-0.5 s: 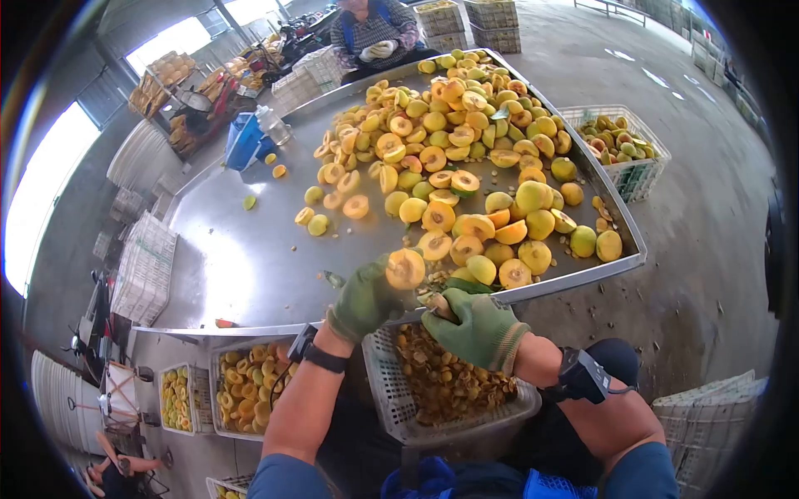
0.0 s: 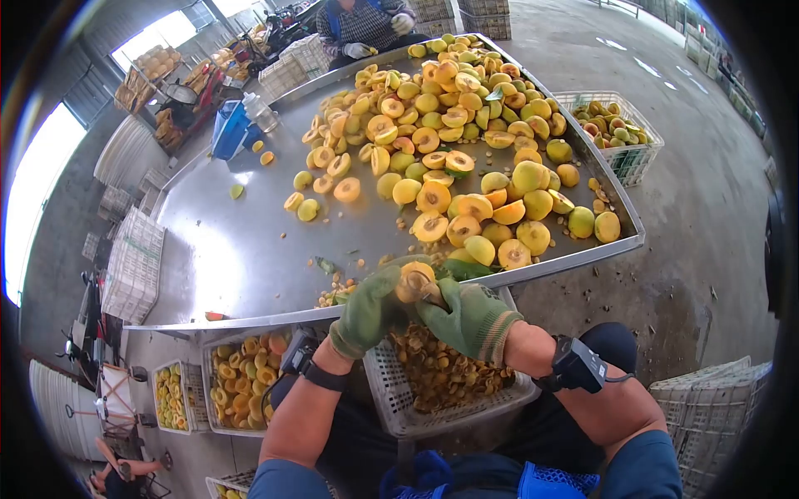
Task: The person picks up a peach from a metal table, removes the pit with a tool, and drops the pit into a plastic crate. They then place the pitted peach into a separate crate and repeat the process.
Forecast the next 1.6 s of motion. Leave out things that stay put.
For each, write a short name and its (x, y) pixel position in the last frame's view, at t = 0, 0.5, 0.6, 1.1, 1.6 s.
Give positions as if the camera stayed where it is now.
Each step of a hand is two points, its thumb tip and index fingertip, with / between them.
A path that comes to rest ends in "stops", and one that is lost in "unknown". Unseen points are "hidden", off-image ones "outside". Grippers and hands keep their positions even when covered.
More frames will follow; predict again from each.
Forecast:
yellow peach half: (415, 281) (423, 281) (424, 281) (429, 293) (417, 310)
small pitting tool: (433, 294) (430, 299) (431, 301) (440, 309) (442, 323)
left hand: (406, 283)/(422, 267) (411, 273)/(425, 263) (411, 274)/(424, 262) (418, 289)/(428, 269) (421, 315)/(423, 274)
right hand: (424, 309)/(435, 303) (428, 314)/(439, 306) (429, 318)/(440, 311) (430, 334)/(441, 352) (435, 348)/(442, 373)

